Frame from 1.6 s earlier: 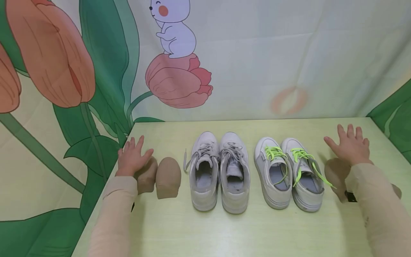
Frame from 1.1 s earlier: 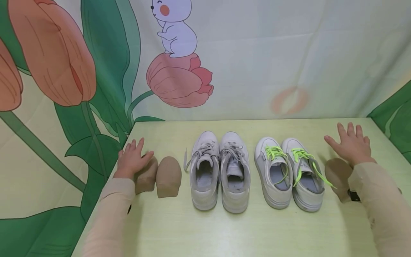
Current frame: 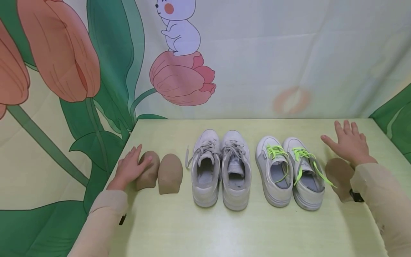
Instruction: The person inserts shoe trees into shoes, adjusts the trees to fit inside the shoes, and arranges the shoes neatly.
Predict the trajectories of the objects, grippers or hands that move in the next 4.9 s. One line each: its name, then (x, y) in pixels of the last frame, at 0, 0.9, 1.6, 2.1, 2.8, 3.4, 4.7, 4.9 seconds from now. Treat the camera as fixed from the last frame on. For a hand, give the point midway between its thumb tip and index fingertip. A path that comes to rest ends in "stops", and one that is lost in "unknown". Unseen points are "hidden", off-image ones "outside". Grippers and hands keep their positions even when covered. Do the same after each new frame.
brown shoe tree: (148, 171) (148, 171) (150, 167) (149, 166) (149, 166) (149, 166) (148, 162) (148, 160)
left hand: (149, 148) (153, 156) (151, 160) (150, 162) (152, 165) (152, 165) (149, 161) (150, 159)

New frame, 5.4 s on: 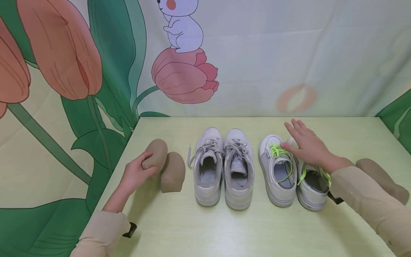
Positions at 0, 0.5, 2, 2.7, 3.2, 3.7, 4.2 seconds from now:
brown shoe tree: (155, 156) (161, 156) (178, 159) (185, 162) (190, 166) (190, 170) (192, 175)
left hand: (156, 156) (161, 156) (176, 159) (181, 163) (183, 167) (184, 171) (185, 174)
right hand: (270, 133) (264, 135) (241, 141) unknown

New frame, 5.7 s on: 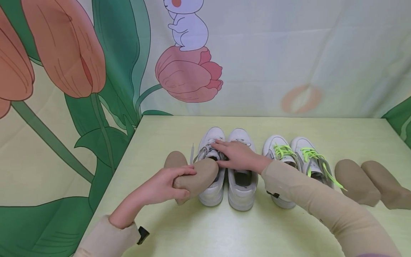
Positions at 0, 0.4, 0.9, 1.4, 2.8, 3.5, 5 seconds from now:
brown shoe tree: (197, 178) (198, 178) (202, 178) (204, 177) (212, 178) stops
white sneaker with gray laces: (213, 164) (213, 164) (213, 164) (213, 164) (214, 156) (212, 157) (208, 158)
left hand: (190, 176) (191, 177) (194, 175) (198, 173) (205, 176) (206, 181) (207, 176)

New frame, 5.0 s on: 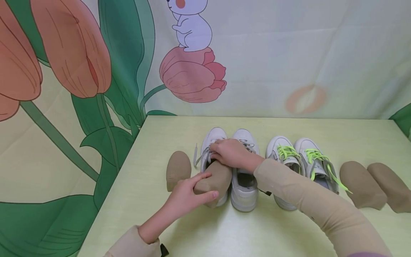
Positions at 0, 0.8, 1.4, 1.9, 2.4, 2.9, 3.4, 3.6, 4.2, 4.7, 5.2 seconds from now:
left hand: (210, 176) (208, 177) (210, 174) (211, 176) (215, 179) (217, 174) (217, 173) (217, 174) (217, 172) (216, 167) (215, 166)

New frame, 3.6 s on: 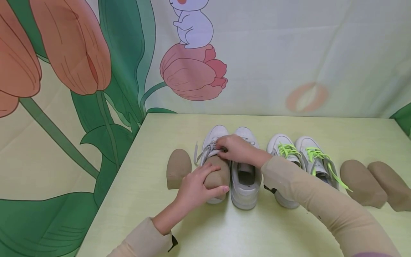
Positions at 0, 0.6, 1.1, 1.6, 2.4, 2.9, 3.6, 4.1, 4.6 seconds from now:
left hand: (218, 172) (218, 170) (217, 166) (216, 164) (218, 167) (218, 166) stops

